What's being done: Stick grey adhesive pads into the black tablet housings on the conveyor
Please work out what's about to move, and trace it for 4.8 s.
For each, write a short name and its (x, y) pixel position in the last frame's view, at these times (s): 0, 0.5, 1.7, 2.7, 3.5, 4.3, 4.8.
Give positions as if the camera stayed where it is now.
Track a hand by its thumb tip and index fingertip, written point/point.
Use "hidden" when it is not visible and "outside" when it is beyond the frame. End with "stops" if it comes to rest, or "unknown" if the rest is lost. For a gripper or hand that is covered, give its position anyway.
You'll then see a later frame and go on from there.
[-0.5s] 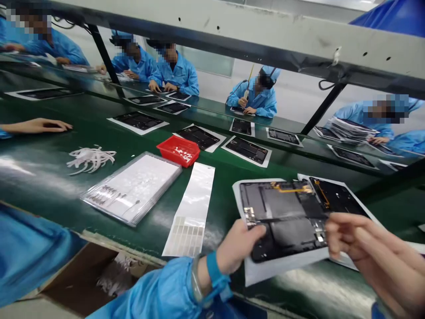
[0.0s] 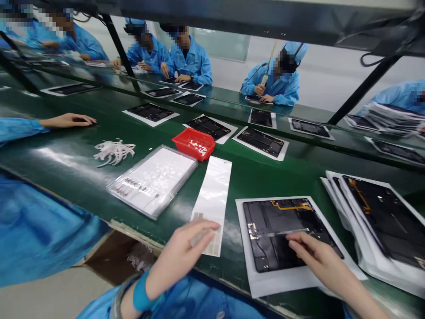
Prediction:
white backing sheet of grey adhesive pads: (212, 204) (209, 206) (224, 199) stops
left hand: (215, 233)/(221, 225) (203, 215)/(202, 215) (243, 237)/(251, 235) (246, 247)/(254, 228) (251, 241)/(253, 231) (255, 238)/(256, 226) (254, 235)/(253, 229)
right hand: (288, 244)/(285, 245) (217, 218)/(215, 220) (260, 222)/(259, 230) (258, 225)/(257, 231) (280, 220)/(277, 223) (282, 219)/(276, 223) unknown

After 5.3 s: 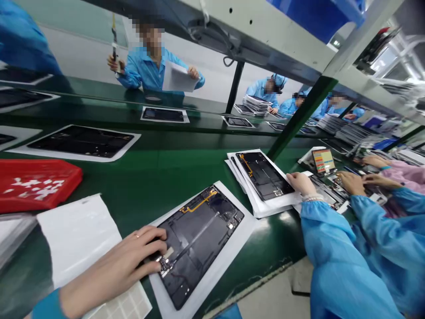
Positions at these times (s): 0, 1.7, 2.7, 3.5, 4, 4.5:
black tablet housing on white liner: (263, 175) (200, 233) (196, 240) stops
white backing sheet of grey adhesive pads: (90, 248) (88, 288) (74, 314) (89, 289) stops
small grey adhesive pad: hidden hidden (177, 243) (165, 264) stops
left hand: (158, 261)/(162, 259) outside/(117, 292) (131, 301)/(136, 271) (143, 291)/(154, 283) (145, 290)/(154, 278) (149, 290)/(155, 273)
right hand: (283, 176)/(286, 178) (218, 256)/(229, 273) (166, 250)/(171, 255) (165, 258)/(168, 268) stops

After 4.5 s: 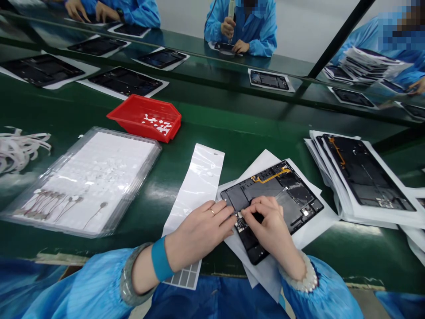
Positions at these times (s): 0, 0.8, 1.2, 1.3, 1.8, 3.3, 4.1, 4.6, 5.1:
black tablet housing on white liner: (365, 172) (365, 172) (365, 172) (365, 172) (365, 172) (396, 162) (271, 200) stops
left hand: (232, 228)/(236, 218) (230, 225)/(238, 217) (237, 222)/(240, 216) (237, 222)/(239, 216) (236, 224)/(240, 215) (247, 237)/(259, 223) (183, 253)/(189, 224) (190, 235)/(183, 234) (196, 228)/(186, 229)
right hand: (244, 210)/(245, 219) (275, 198)/(270, 198) (267, 201)/(265, 204) (268, 201)/(265, 204) (268, 201)/(266, 204) outside unknown

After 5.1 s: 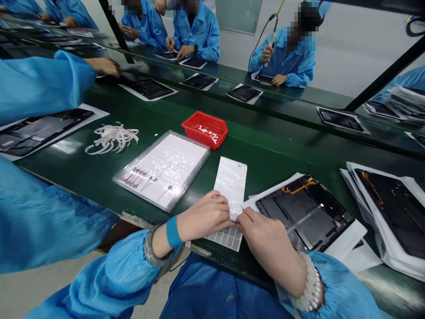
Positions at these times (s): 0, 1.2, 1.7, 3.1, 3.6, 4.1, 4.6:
left hand: (235, 223)/(225, 223) (261, 224)/(265, 220) (266, 228)/(275, 228) (274, 238)/(276, 224) (273, 232)/(274, 223) stops
right hand: (242, 224)/(243, 229) (292, 220)/(293, 230) (284, 217)/(283, 225) (305, 209)/(302, 204) (297, 210)/(294, 208) stops

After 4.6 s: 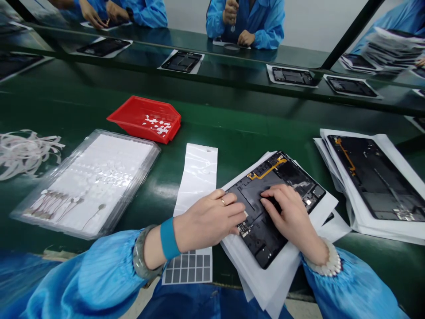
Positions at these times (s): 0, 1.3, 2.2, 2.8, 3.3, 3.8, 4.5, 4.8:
black tablet housing on white liner: (377, 176) (373, 176) (373, 166) (293, 215) (280, 219) stops
white backing sheet of grey adhesive pads: (194, 210) (194, 210) (194, 210) (188, 223) (190, 219) (190, 213) (190, 220) (190, 220)
small grey adhesive pad: hidden hidden hidden hidden hidden hidden (252, 207) (243, 221)
left hand: (238, 231)/(240, 219) (238, 226)/(244, 219) (232, 227)/(241, 213) (186, 263)/(190, 235) (194, 257)/(190, 247) (191, 244)/(185, 245) (237, 223)/(240, 222) (233, 238)/(238, 237)
right hand: (264, 199)/(262, 197) outside (416, 171)/(421, 173) (309, 239)/(299, 238) (225, 269)/(227, 270) (195, 246)/(194, 246) (256, 206)/(257, 212) (249, 216)/(249, 226)

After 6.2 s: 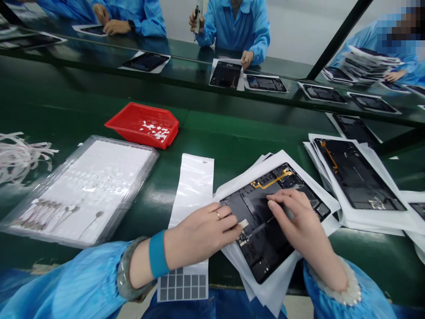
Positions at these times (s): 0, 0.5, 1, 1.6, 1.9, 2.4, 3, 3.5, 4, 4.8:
black tablet housing on white liner: (357, 174) (357, 174) (357, 174) (357, 174) (349, 172) (352, 171) outside (270, 222) (265, 215) (265, 215)
white backing sheet of grey adhesive pads: (189, 226) (189, 226) (189, 226) (189, 226) (189, 226) (189, 226) (189, 226) (189, 226) (194, 231) (196, 220)
left hand: (233, 232)/(242, 227) (238, 239)/(242, 228) (240, 238)/(243, 227) (238, 238)/(245, 217) (238, 228)/(247, 225) (235, 228)/(247, 224) (230, 247)/(240, 225) (216, 212)/(222, 226) (184, 299)/(185, 268) (192, 260)/(185, 256)
right hand: (268, 206)/(264, 204) (266, 205)/(264, 206) (266, 204)/(264, 207) (276, 205)/(273, 206) (395, 186)/(390, 188) (396, 171)/(394, 179) (356, 227)/(358, 230) (298, 254)/(296, 251) unknown

